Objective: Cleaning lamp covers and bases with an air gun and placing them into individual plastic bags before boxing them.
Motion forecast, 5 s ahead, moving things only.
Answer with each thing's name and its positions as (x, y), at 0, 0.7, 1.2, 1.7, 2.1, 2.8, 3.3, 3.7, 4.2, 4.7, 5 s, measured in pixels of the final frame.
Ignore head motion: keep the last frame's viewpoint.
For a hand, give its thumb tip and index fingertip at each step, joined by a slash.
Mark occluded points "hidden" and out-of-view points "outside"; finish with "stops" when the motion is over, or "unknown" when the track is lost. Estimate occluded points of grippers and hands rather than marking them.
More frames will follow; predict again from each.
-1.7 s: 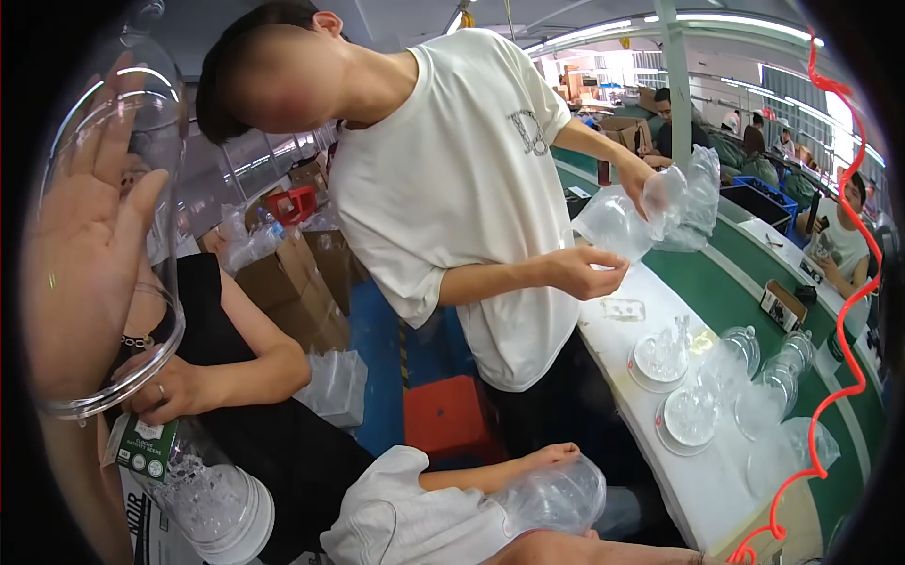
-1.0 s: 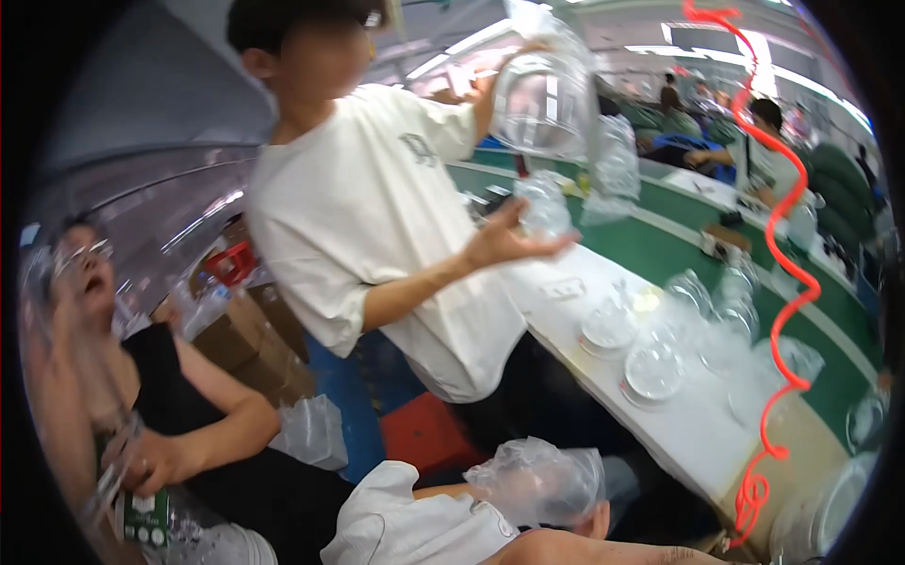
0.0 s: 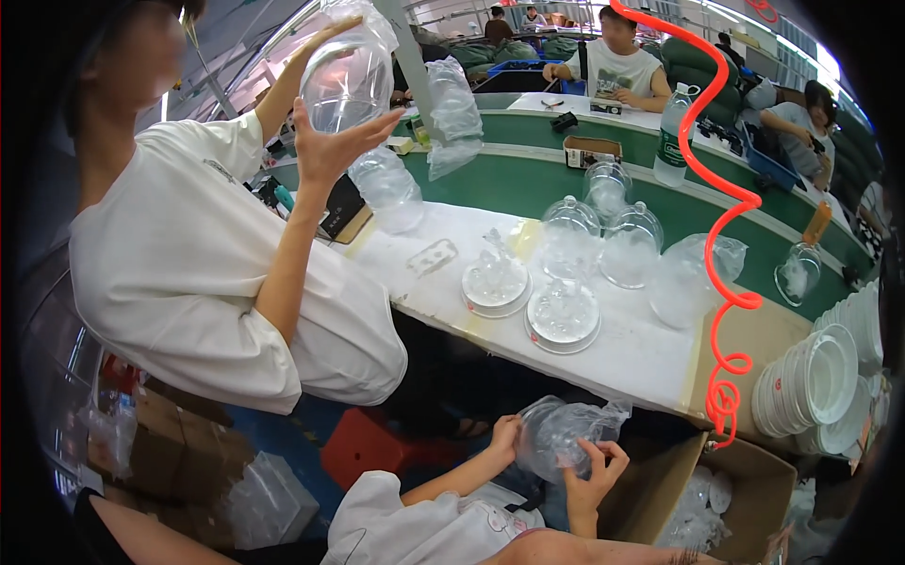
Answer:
clear dome cover in plastic bag: (566, 438) (580, 445) (577, 445) (581, 443) (584, 440) (647, 410) (608, 405) (574, 274) (558, 168) (566, 201) (566, 185)
left hand: (520, 417)/(520, 413) (532, 421)/(537, 422) (515, 420)/(516, 420) (505, 411)/(507, 410) (503, 412)/(504, 409) (500, 416)/(503, 416) (557, 447)/(544, 365) (559, 325)/(513, 243) (496, 253)/(466, 212) (530, 233)/(507, 186) (583, 215)/(553, 146)
right hand: (566, 460)/(583, 445) (589, 465)/(603, 457) (603, 466)/(619, 462) (605, 466)/(619, 464) (610, 461)/(627, 460) (665, 439)/(685, 439) (631, 438)/(658, 435) (591, 296)/(624, 287) (558, 128)/(579, 121) (555, 159)/(573, 153) (557, 164)/(579, 151)

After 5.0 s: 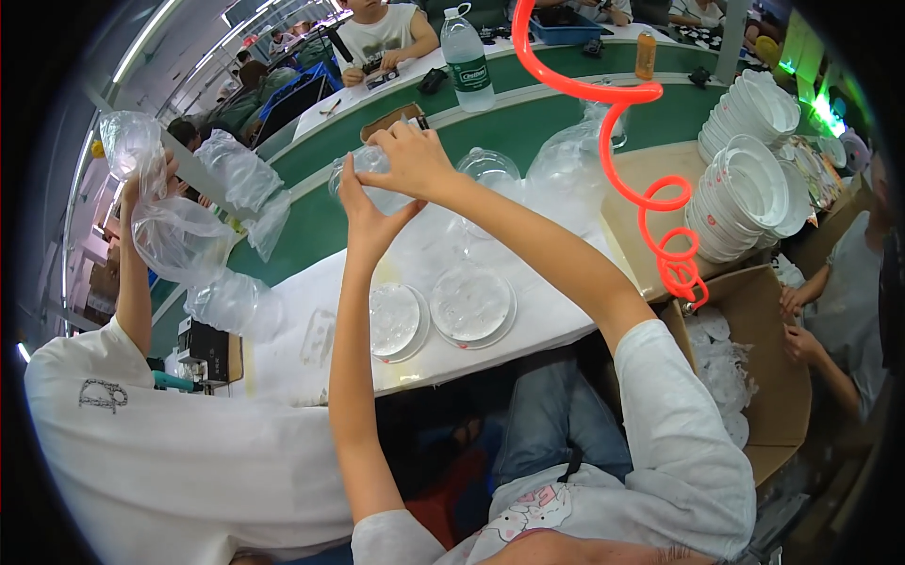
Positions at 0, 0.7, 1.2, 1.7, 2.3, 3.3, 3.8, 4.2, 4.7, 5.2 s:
clear dome cover in plastic bag: (568, 172) (562, 182) (561, 131) (471, 146) (478, 148) stops
clear dome lamp cover: (611, 120) (611, 120) (611, 120) (611, 120) (611, 120) (611, 120) (566, 102) (554, 98) (559, 98) (571, 222)
thin clear plastic bag: (673, 133) (673, 133) (673, 133) (673, 133) (673, 133) (673, 133) (567, 107) (554, 99) (556, 111) (548, 234)
left hand: (425, 203)/(352, 155) (446, 327)/(382, 293) (451, 400)/(415, 378) (457, 404)/(426, 382) (463, 409)/(435, 387) (524, 404)/(522, 390) unknown
right hand: (367, 170)/(381, 141) (561, 162)/(576, 148) (572, 105)/(593, 96) (458, 115)/(470, 102) (464, 123)/(478, 97) (547, 113)/(588, 101) (559, 99)/(572, 87) (530, 112)/(551, 86) (571, 94)/(575, 97) (649, 193)/(621, 174)

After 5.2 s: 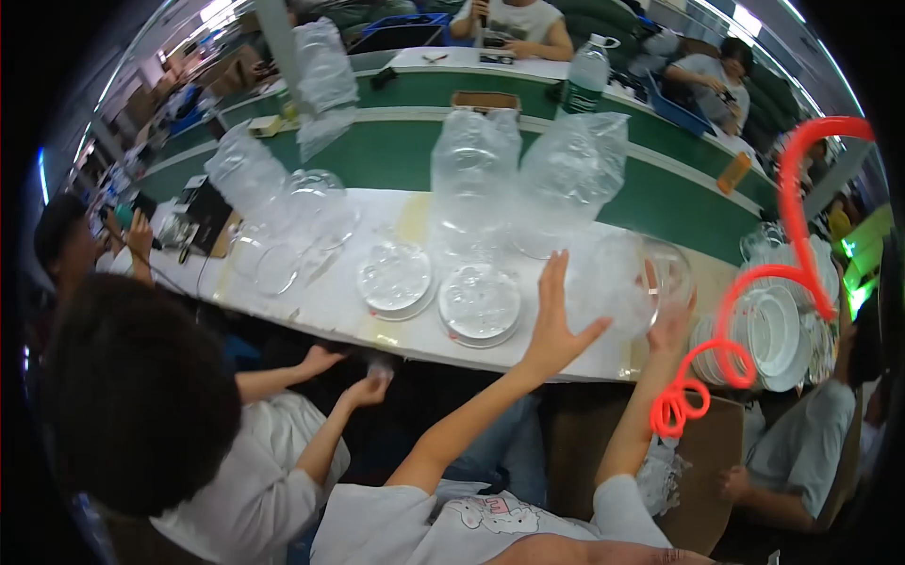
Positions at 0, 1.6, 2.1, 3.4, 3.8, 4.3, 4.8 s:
clear dome lamp cover: (643, 285) (467, 496) (470, 485) (477, 486) (489, 467) (511, 482) (505, 489)
thin clear plastic bag: (611, 282) (474, 412) (478, 419) (518, 441) (506, 441) (489, 449) (470, 456)
left hand: (605, 318)/(562, 255) (457, 404)/(452, 384) (467, 450)/(474, 445) (470, 421)/(474, 425) (481, 418)/(482, 419) (475, 423)/(477, 415) (459, 399)/(465, 401)
right hand: (686, 291)/(671, 262) (486, 466)/(464, 439) (484, 450)/(479, 437) (494, 526)/(518, 475) (520, 481)/(528, 463) (560, 462)/(560, 445) (554, 467)/(554, 448)

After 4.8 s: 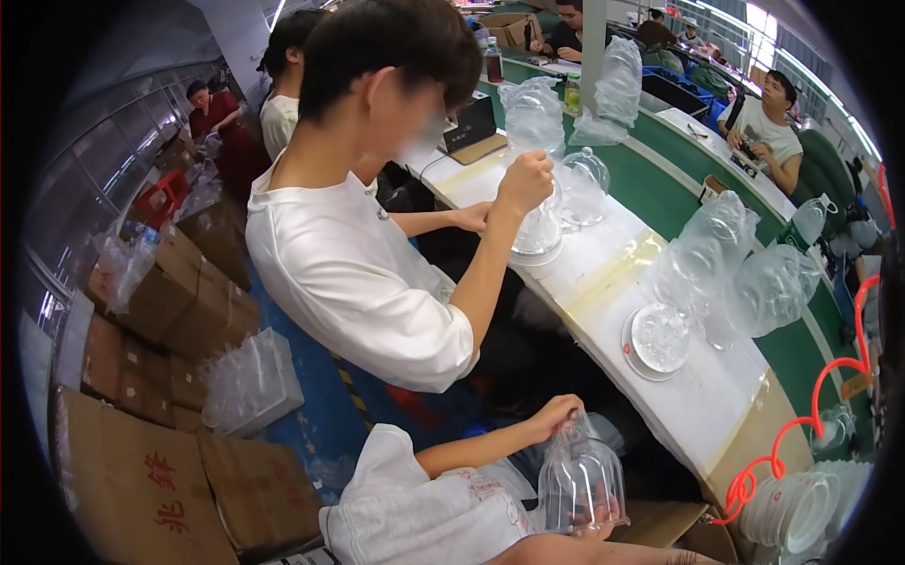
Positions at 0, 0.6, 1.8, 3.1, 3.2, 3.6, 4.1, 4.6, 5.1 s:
clear dome lamp cover: (581, 487) (583, 484) (561, 497) (567, 491) (567, 488) (561, 486) (562, 480) (565, 475) (645, 420)
thin clear plastic bag: (580, 442) (585, 451) (581, 480) (592, 485) (591, 483) (579, 479) (578, 471) (578, 463) (650, 415)
left hand: (578, 404)/(582, 408) (571, 428)/(576, 429) (526, 486)/(515, 486) (589, 429)/(590, 432) (598, 428)/(598, 432) (569, 426)/(570, 443) (550, 421)/(551, 438) (583, 435)/(587, 443) (573, 289)/(572, 287)
right hand: (601, 509)/(609, 496) (606, 504)/(609, 496) (562, 530)/(566, 531) (545, 511)/(553, 516) (542, 508)/(551, 513) (557, 514)/(565, 521) (567, 516)/(577, 527) (570, 514)/(577, 524) (596, 503)/(619, 505)

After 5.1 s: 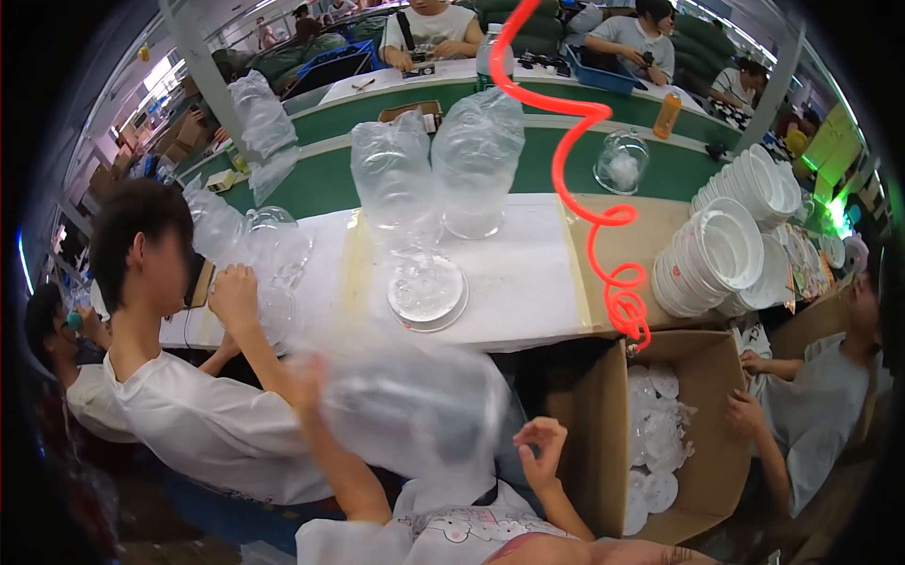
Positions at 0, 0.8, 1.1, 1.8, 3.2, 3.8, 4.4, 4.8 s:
clear dome lamp cover: (403, 410) (356, 123) (302, 115) (568, 136) stops
thin clear plastic bag: (396, 405) (353, 108) (301, 101) (596, 135) stops
blue air gun with coiled hose: hidden hidden hidden (620, 368) (653, 520) (660, 501) (644, 472) (643, 476)
white lamp base with crystal ornament: hidden hidden hidden (652, 411) (652, 411) (659, 408) (633, 373) (630, 372)
left hand: (299, 345)/(301, 342) (355, 83)/(331, 87) (281, 81)/(286, 65) (547, 353)/(570, 368) (669, 436)/(641, 411) (673, 426)/(671, 410) (655, 364)/(661, 356) (650, 356)/(656, 348)
right hand: (512, 447)/(532, 428) (556, 434)/(565, 423) (563, 430)/(572, 420) (568, 406)/(571, 396) (635, 520)/(646, 511) (641, 507)/(651, 491) (629, 492)/(631, 482) (627, 497)/(632, 487)

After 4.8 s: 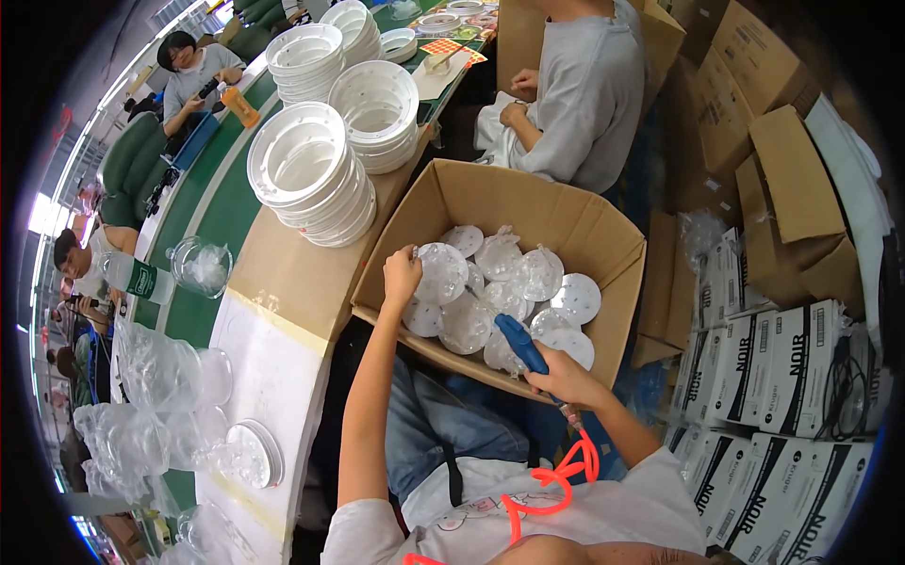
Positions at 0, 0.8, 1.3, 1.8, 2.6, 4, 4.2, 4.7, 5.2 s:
blue air gun with coiled hose: (520, 345) (527, 311) (541, 295) (487, 328) (523, 321) (520, 330) (524, 332) (559, 341) (570, 331)
white lamp base with crystal ornament: (438, 273) (470, 336) (484, 324) (431, 256) (446, 260) (438, 250) (440, 255) (457, 264) (262, 328)
left hand: (417, 258)/(415, 246) (440, 322)/(421, 265) (447, 311)/(461, 304) (434, 248)/(436, 246) (435, 252)/(434, 247) (425, 247)/(423, 243) (423, 247)/(426, 243) (426, 265)/(423, 259) (243, 330)/(247, 326)
right hand: (529, 376)/(526, 360) (508, 342)/(505, 329) (521, 320)/(521, 313) (490, 357)/(484, 338) (522, 350)/(522, 336) (522, 363)/(516, 344) (528, 357)/(521, 333) (548, 376)/(536, 347) (562, 363)/(553, 334)

